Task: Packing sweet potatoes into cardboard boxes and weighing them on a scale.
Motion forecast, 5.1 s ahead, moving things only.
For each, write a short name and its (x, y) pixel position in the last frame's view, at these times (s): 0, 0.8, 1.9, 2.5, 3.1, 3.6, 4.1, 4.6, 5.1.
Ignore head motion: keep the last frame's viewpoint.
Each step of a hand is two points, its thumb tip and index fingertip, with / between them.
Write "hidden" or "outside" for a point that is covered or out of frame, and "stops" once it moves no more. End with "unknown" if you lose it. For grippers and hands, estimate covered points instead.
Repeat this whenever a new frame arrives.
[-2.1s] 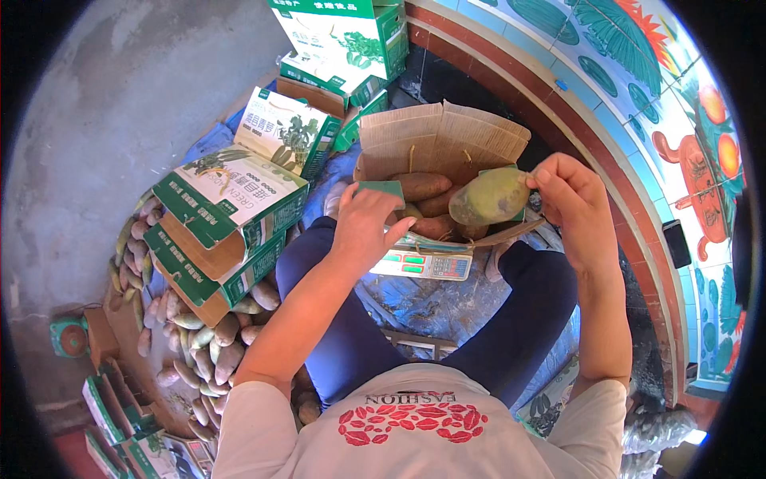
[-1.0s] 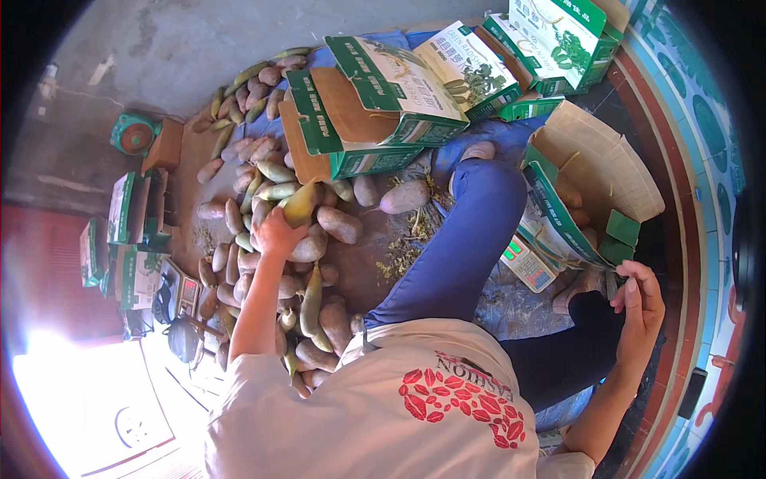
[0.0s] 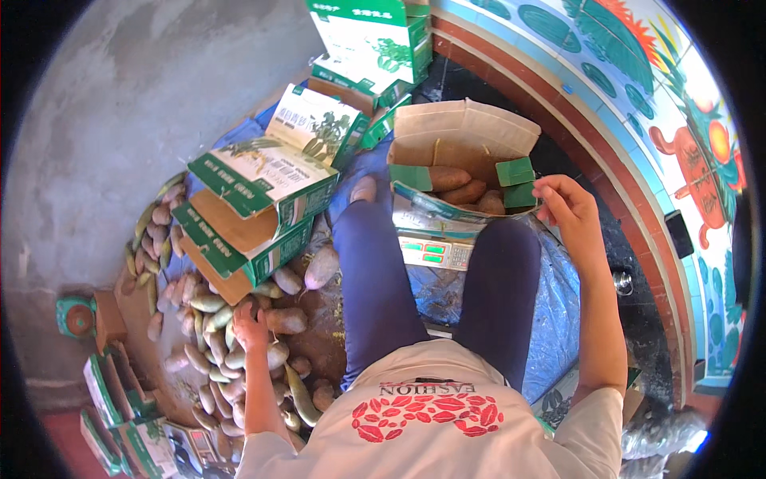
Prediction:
green and white cardboard box: (462, 165) (466, 167) (575, 333) (582, 340) stops
green and white cardboard box: hidden (594, 409) (594, 409) (591, 405) (602, 415) (670, 309) (565, 136) (474, 177) (484, 176)
left hand: (262, 312)/(251, 303) (432, 230)/(439, 211) (554, 301)/(558, 301) (618, 288)/(609, 283) (604, 415)/(621, 395) (521, 436)/(496, 435) outside outside outside
right hand: (549, 189)/(540, 186) (498, 129)/(497, 121) (603, 347)/(602, 352) (611, 394)/(619, 400) (625, 417)/(623, 425) (701, 353)/(712, 347) (606, 150)/(612, 146) (483, 203)/(482, 199) (488, 202)/(487, 197)

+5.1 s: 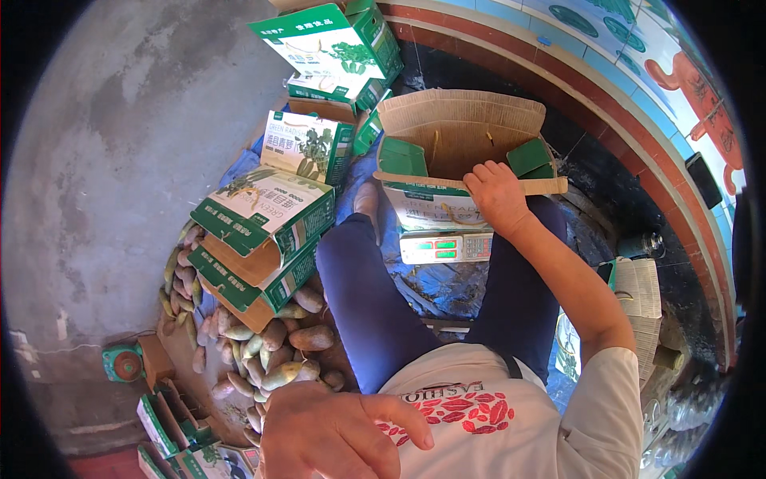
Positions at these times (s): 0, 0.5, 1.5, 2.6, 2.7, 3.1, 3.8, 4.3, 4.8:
left hand: outside outside outside outside outside outside outside outside (296, 375)/(322, 319)
right hand: (476, 192)/(474, 187) (482, 209)/(488, 181) (631, 475)/outside (629, 457)/(619, 475) (639, 437)/(610, 446) (568, 472)/outside outside outside outside

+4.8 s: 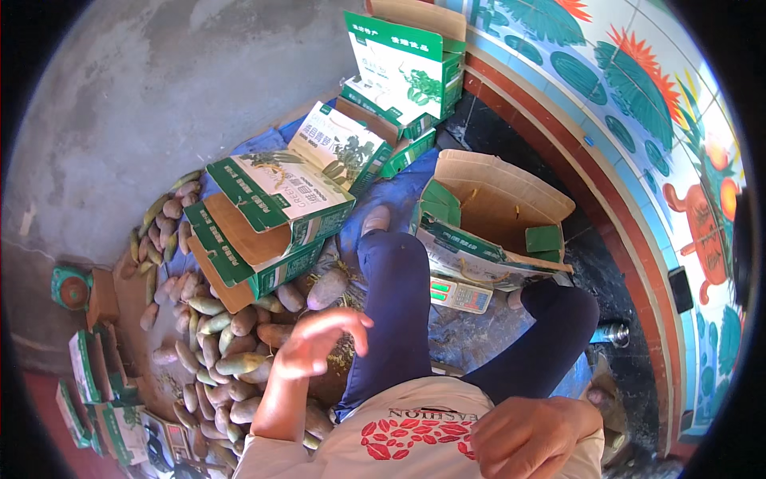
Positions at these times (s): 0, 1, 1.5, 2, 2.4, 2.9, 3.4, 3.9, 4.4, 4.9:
green and white cardboard box: (491, 224) (483, 225) (476, 221) (486, 220) (493, 222) (491, 224) (491, 219) (491, 219) (499, 217) (489, 215)
plump purple sweet potato: (327, 289) (330, 293) (314, 303) (315, 300) (323, 264) (451, 172) (484, 224) hidden hidden hidden
left hand: (318, 371)/(358, 320) (330, 314)/(318, 302) (341, 294)/(341, 278) (330, 314)/(323, 289) (324, 272)/(300, 244) (443, 186)/(417, 139) (482, 241)/(484, 205) (474, 228)/(476, 212) (527, 207)/(516, 214) (609, 338)/(575, 335)
right hand: outside (507, 267)/(510, 257) (501, 264)/(508, 257) (496, 271)/(502, 262) (491, 268)/(490, 264) (482, 264)/(478, 262) (478, 267)/(476, 267) (480, 260)/(478, 257) (487, 253)/(484, 249) (489, 249)/(488, 248)

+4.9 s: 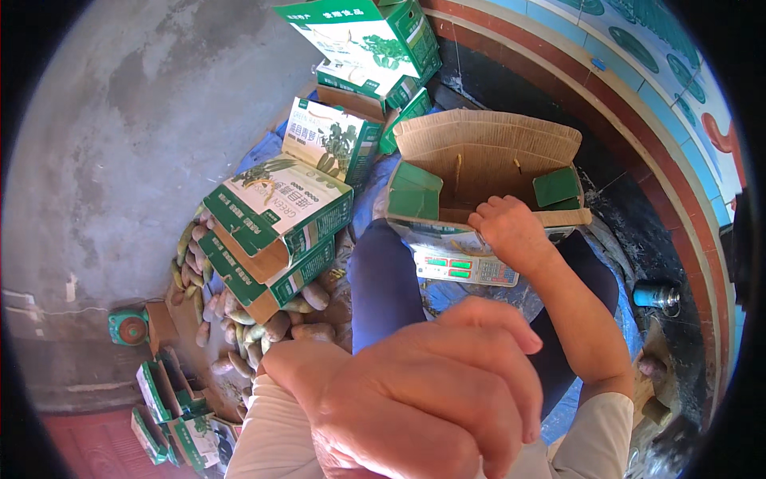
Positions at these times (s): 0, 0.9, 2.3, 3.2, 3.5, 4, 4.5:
green and white printed carton: (278, 210) (278, 210) (279, 205) (286, 145) (299, 146) (285, 158) (285, 158)
green and white printed carton: (261, 269) (261, 269) (261, 269) (261, 269) (261, 269) (258, 249) (252, 231)
left hand: outside/(441, 471) outside/(474, 458) (287, 239)/(279, 248) (336, 150)/(329, 141) (348, 197)/(341, 177) (258, 294)/(241, 313) (254, 243)/(252, 246)
right hand: (488, 230)/(486, 229) (493, 216)/(490, 213) (499, 238)/(497, 236) stops

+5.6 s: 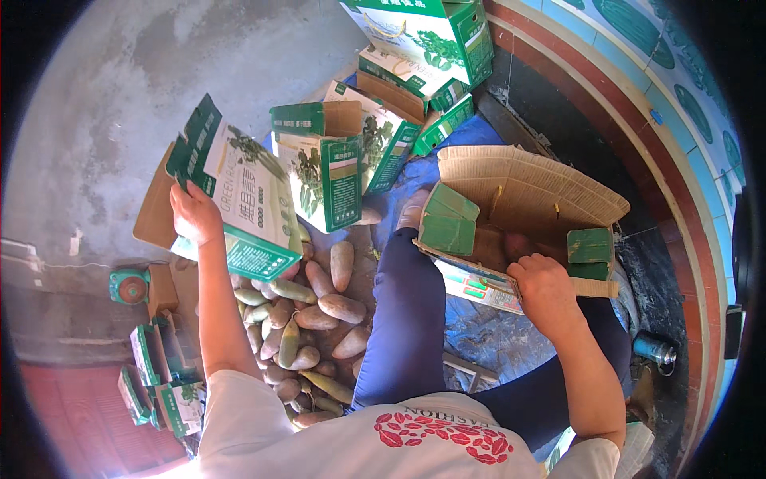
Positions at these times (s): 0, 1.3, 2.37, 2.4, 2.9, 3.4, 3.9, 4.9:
green and white printed carton: (233, 192) (349, 90) (362, 84) (363, 84) (374, 62) (370, 79) (384, 57) (375, 98)
left hand: (192, 180)/(185, 183) (372, 128)/(351, 106) (380, 97)/(368, 63) (376, 98)/(364, 65) (401, 79)/(402, 40) (367, 87)/(320, 96) (400, 81)/(373, 69) (384, 189)/(378, 178)

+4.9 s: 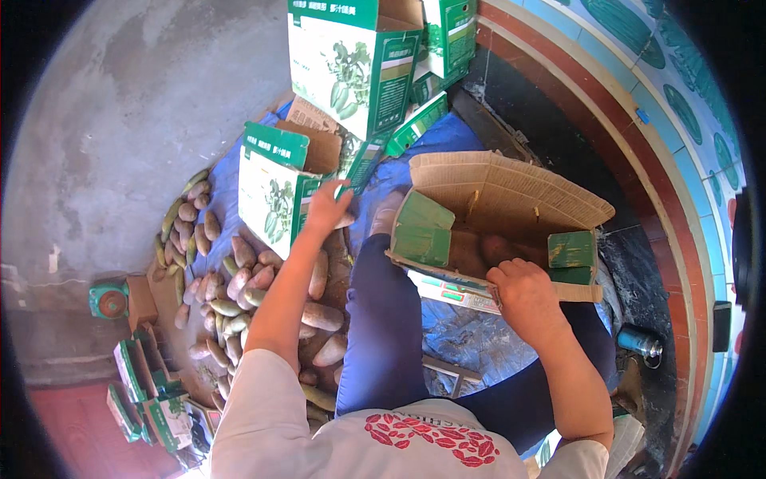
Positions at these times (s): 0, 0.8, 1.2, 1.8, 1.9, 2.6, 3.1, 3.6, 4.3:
long brown sweet potato: (322, 316) (322, 317) (314, 319) (316, 334) (316, 335) (304, 296) (304, 274) (542, 328) hidden
left hand: (354, 195)/(348, 184) (326, 319)/(316, 300) (322, 318)/(320, 305) (315, 331)/(307, 326) (318, 332)/(309, 327) (303, 298)/(296, 296) (294, 240)/(282, 219) (461, 234)/(437, 191) (460, 251)/(439, 245)
right hand: (500, 289)/(499, 286) (515, 292)/(508, 287) (515, 294)/(512, 290) (519, 273)/(516, 269) (523, 270)/(517, 264) (501, 281)/(500, 279) (491, 280)/(490, 277) (485, 270)/(485, 268) (492, 261)/(491, 257)

